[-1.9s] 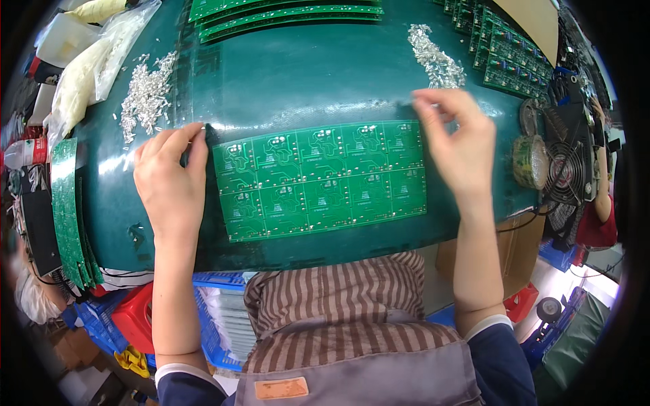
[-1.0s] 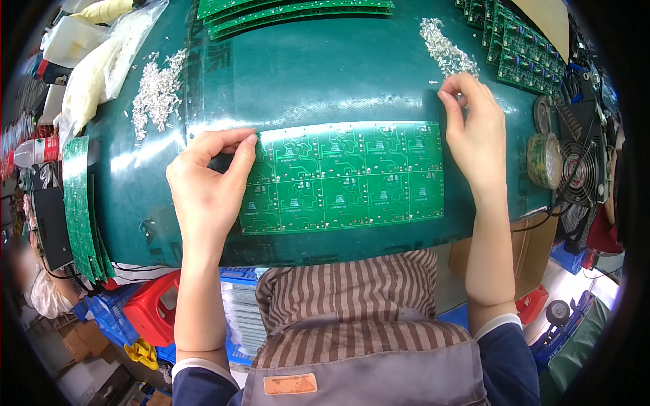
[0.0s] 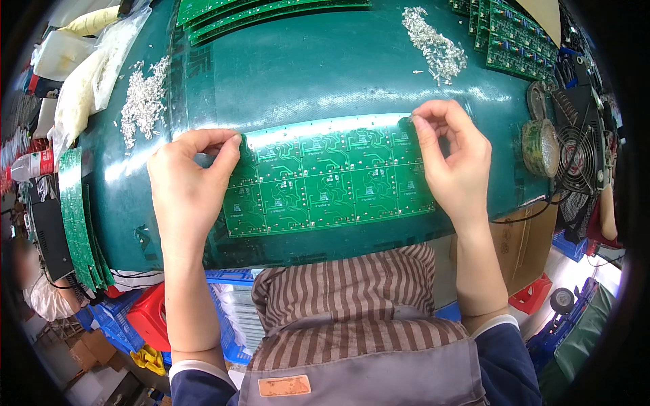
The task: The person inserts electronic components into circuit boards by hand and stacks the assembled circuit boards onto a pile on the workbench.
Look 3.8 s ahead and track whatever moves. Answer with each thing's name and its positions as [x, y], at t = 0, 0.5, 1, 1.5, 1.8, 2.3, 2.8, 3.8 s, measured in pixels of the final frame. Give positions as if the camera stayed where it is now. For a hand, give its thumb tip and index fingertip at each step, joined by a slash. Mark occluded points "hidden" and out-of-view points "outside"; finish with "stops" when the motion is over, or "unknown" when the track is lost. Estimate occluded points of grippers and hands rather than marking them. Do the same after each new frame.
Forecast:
left hand: [230, 141]/[225, 135] [230, 139]/[223, 135] [230, 141]/[225, 136] [229, 144]/[228, 139] [231, 147]/[232, 140] [193, 134]/[185, 129] [156, 129]/[150, 138] [312, 183]/[313, 178]

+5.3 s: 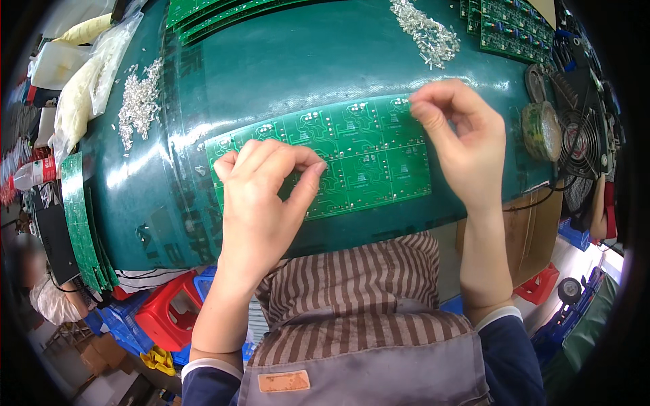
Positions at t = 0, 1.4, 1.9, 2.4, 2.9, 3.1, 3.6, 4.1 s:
left hand: [312, 169]/[308, 167] [215, 147]/[210, 141] [150, 132]/[144, 137] [139, 145]/[138, 143] [165, 144]/[164, 135] [165, 145]/[164, 135] [272, 174]/[272, 169] [274, 179]/[269, 177]
right hand: [413, 103]/[414, 101] [384, 150]/[385, 146] [387, 150]/[390, 150] [385, 152]/[386, 151] [385, 153]/[387, 151] [398, 149]/[391, 129] [439, 66]/[445, 66] [450, 93]/[449, 87]

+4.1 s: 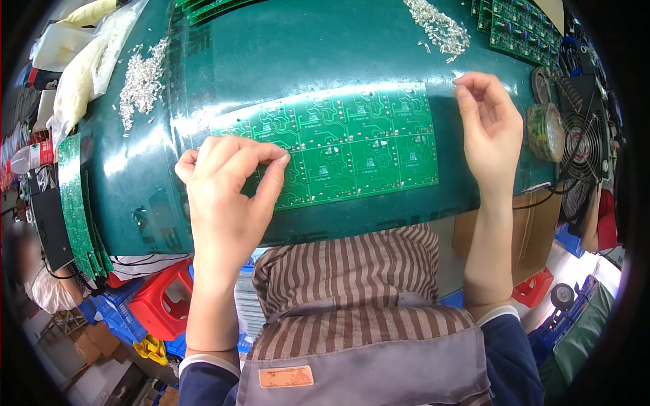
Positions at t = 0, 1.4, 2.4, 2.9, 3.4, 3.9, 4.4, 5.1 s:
green circuit board panel: [328, 145] [328, 145] [328, 145] [328, 145] [328, 145] [328, 145] [308, 128] [275, 40]
left hand: [277, 162]/[273, 159] [141, 135]/[138, 132] [240, 175]/[241, 158] [236, 172]/[232, 162] [232, 169]/[229, 160] [238, 168]/[234, 165] [231, 175]/[226, 157] [88, 181]/[74, 173]
right hand: [457, 86]/[456, 81] [440, 134]/[440, 131] [434, 139]/[432, 128] [432, 138]/[430, 129] [431, 139]/[428, 128] [425, 140]/[429, 107] [364, 158]/[319, 65] [336, 67]/outside

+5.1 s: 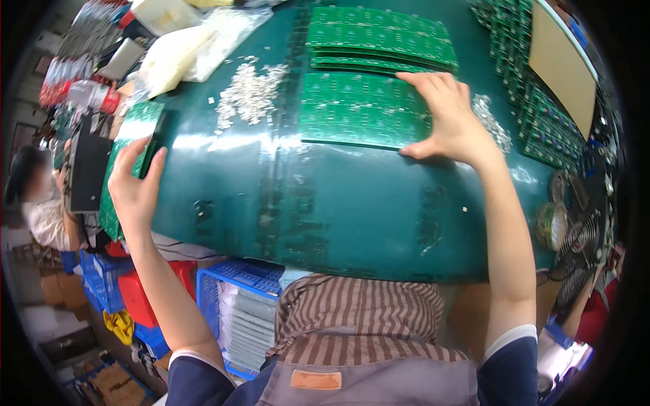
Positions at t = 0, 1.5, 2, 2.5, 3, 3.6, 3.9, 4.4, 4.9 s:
green circuit board panel: [374, 110] [381, 109] [381, 109] [381, 109] [381, 109] [380, 108] [376, 79] [379, 72] [379, 72]
green circuit board panel: [126, 162] [360, 227] [360, 227] [360, 227] [360, 227] [360, 227] [360, 227] [369, 220] [380, 218]
stack of green circuit boards: [381, 42] [381, 42] [384, 42] [385, 39] [379, 16] stops
left hand: [159, 152]/[146, 137] [337, 209]/[337, 180] [299, 67]/[294, 51] [303, 62]/[296, 44] [307, 38]/[300, 26] [168, 81]/[158, 75] [170, 198]/[160, 176] [329, 265]/[325, 225] [250, 109]/[238, 87]
right hand: [410, 146]/[404, 75] [458, 93]/[459, 90] [454, 91]/[457, 89] [452, 83]/[455, 81] [444, 52]/[446, 53] [416, 153]/[428, 145] [413, 119]/[425, 115] [487, 136]/[490, 133] [478, 161]/[482, 153]

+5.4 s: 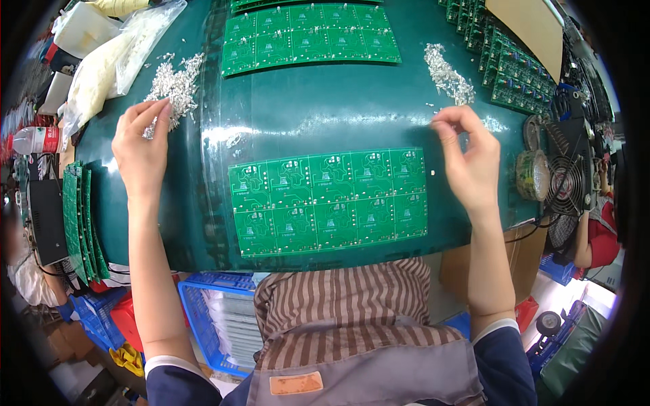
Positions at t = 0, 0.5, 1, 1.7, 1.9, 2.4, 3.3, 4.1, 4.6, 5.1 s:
left hand: [167, 106]/[162, 99] [201, 126]/[206, 106] [293, 168]/[294, 158] [288, 166]/[290, 158] [285, 164]/[289, 156] [286, 161]/[285, 158] [283, 158]/[273, 158] [275, 157]/[264, 158] [283, 161]/[277, 163] [279, 168]/[275, 165]
right hand: [437, 124]/[438, 119] [352, 150]/[353, 148] [348, 154]/[351, 151] [345, 158]/[348, 155] [346, 161]/[348, 154] [429, 106]/[434, 105] [392, 144]/[391, 136] [383, 151]/[383, 145] [389, 151]/[389, 145] [382, 153]/[383, 149]

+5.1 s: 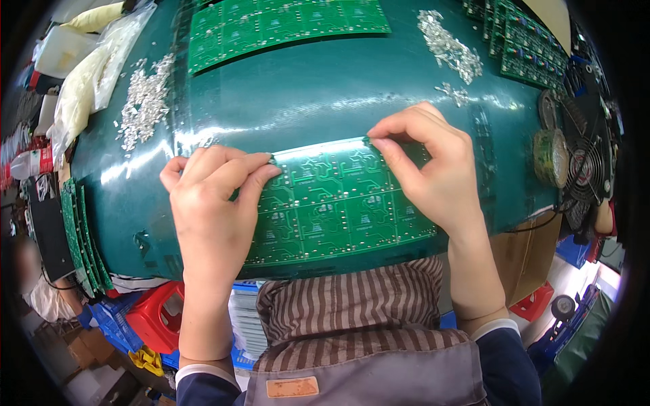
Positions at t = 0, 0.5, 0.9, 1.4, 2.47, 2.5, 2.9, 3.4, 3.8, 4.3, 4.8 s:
left hand: [264, 166]/[259, 164] [165, 115]/[159, 110] [164, 117]/[156, 116] [159, 122]/[151, 119] [235, 174]/[231, 170] [235, 174]/[231, 170] [232, 175]/[226, 170] [229, 172]/[223, 166] [228, 170]/[220, 165] stops
right hand: [381, 142]/[382, 137] [389, 142]/[392, 136] [384, 137]/[387, 131] [384, 138]/[390, 136] [386, 138]/[392, 136] [386, 139]/[392, 136] [382, 145]/[385, 136] [449, 93]/[453, 87] [422, 135]/[422, 130] [426, 138]/[422, 132] [424, 132]/[425, 130]

